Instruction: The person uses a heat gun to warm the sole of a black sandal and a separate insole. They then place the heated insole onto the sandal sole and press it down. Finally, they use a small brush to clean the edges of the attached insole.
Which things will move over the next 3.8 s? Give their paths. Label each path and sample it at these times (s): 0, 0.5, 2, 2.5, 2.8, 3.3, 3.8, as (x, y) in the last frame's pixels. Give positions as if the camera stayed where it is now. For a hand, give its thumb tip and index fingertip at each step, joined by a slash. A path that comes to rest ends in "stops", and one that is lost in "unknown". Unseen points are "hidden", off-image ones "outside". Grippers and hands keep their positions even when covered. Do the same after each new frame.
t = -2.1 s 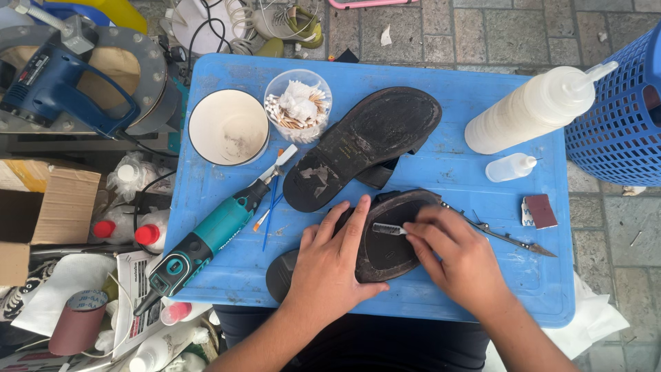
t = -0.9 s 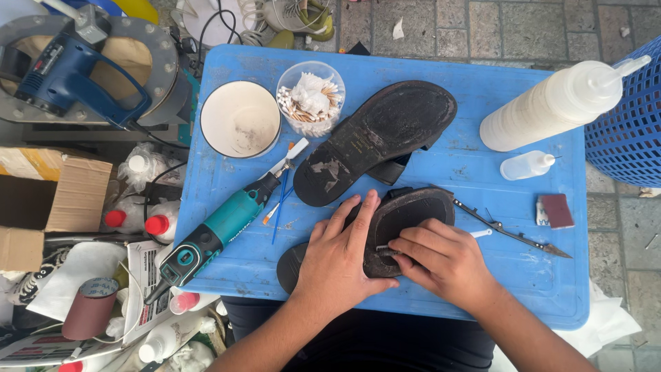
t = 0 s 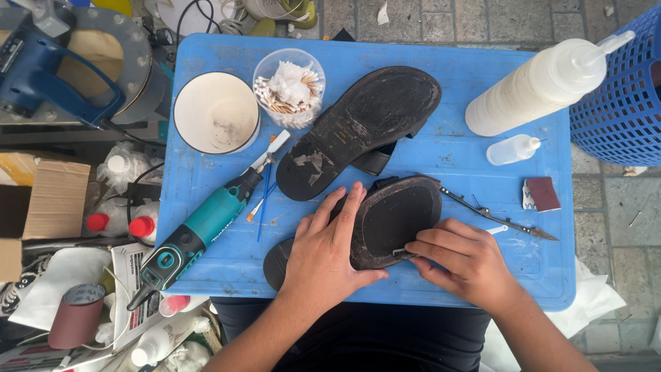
small white-handled brush: (447, 241) (443, 239) (463, 235) (454, 239) (462, 232) (457, 241) (451, 238)
left hand: (385, 281)/(356, 184) (385, 280)/(354, 184) (387, 280)/(360, 190) (388, 281)/(362, 189) (392, 282)/(370, 191) (400, 254)/(372, 192) (391, 275)/(401, 257)
right hand: (413, 260)/(406, 245) (413, 256)/(408, 242) (423, 254)/(420, 240) (419, 256)/(416, 241) (423, 251)/(423, 236) (451, 217)/(447, 196) (448, 211)/(438, 196)

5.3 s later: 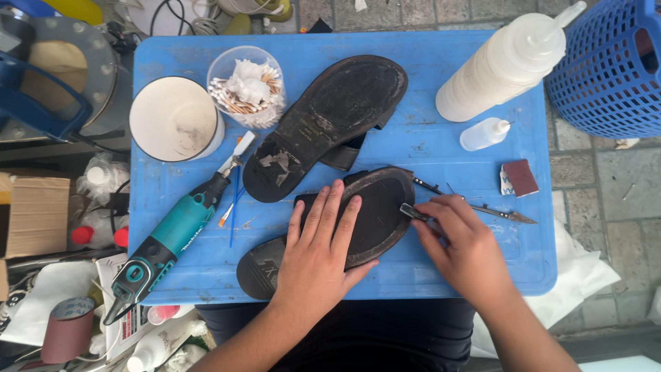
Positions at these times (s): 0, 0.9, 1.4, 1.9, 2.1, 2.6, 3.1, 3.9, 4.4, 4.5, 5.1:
black sandal: (346, 225) (359, 240) (340, 268) (341, 268) (338, 269) (339, 269) (337, 271) (334, 271) (331, 271) (331, 270) (330, 248)
small white-handled brush: (429, 222) (418, 259) (409, 260) (406, 271) (406, 263) (407, 256) (399, 215) (389, 199) (405, 213) (402, 207) (427, 201)
left hand: (375, 269)/(355, 199) (370, 263)/(345, 213) (363, 218)/(323, 193) (358, 212)/(329, 186) (357, 213)/(328, 187) (358, 213)/(331, 188) (357, 214)/(334, 186) (354, 214)/(336, 185) (334, 210)/(335, 181) (331, 227)/(326, 188) (323, 294)/(323, 221)
right hand: (417, 229)/(421, 213) (402, 244)/(413, 241) (391, 232)/(402, 233) (388, 243)/(401, 244) (386, 230)/(399, 231) (388, 228)/(401, 229) (381, 214)/(391, 213) (372, 199)/(385, 204) (373, 208)/(376, 193) (368, 209)/(368, 194) (381, 218)/(378, 204)

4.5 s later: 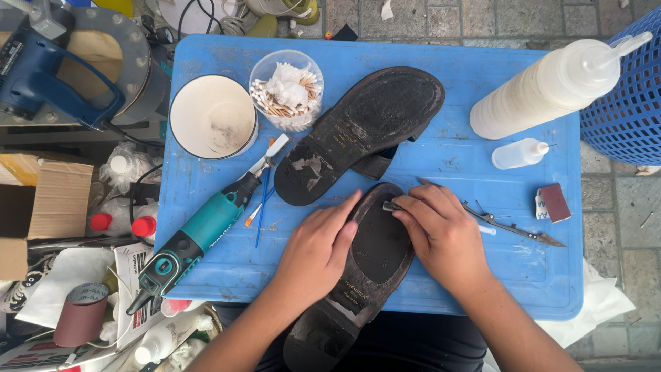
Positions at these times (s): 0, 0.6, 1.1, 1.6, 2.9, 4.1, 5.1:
black sandal: (357, 275) (359, 253) (353, 248) (353, 248) (356, 249) stops
small white-handled brush: (434, 217) (461, 213) (449, 207) (429, 213) (440, 261) (429, 263) (440, 265)
left hand: (360, 232)/(357, 192) (346, 298)/(356, 225) (376, 297)/(356, 213) stops
right hand: (398, 216)/(400, 202) (411, 227)/(410, 212) (394, 233)/(390, 219) (389, 239)/(378, 224) (404, 277)/(398, 264) (385, 281)/(383, 267) (389, 282)/(386, 269)

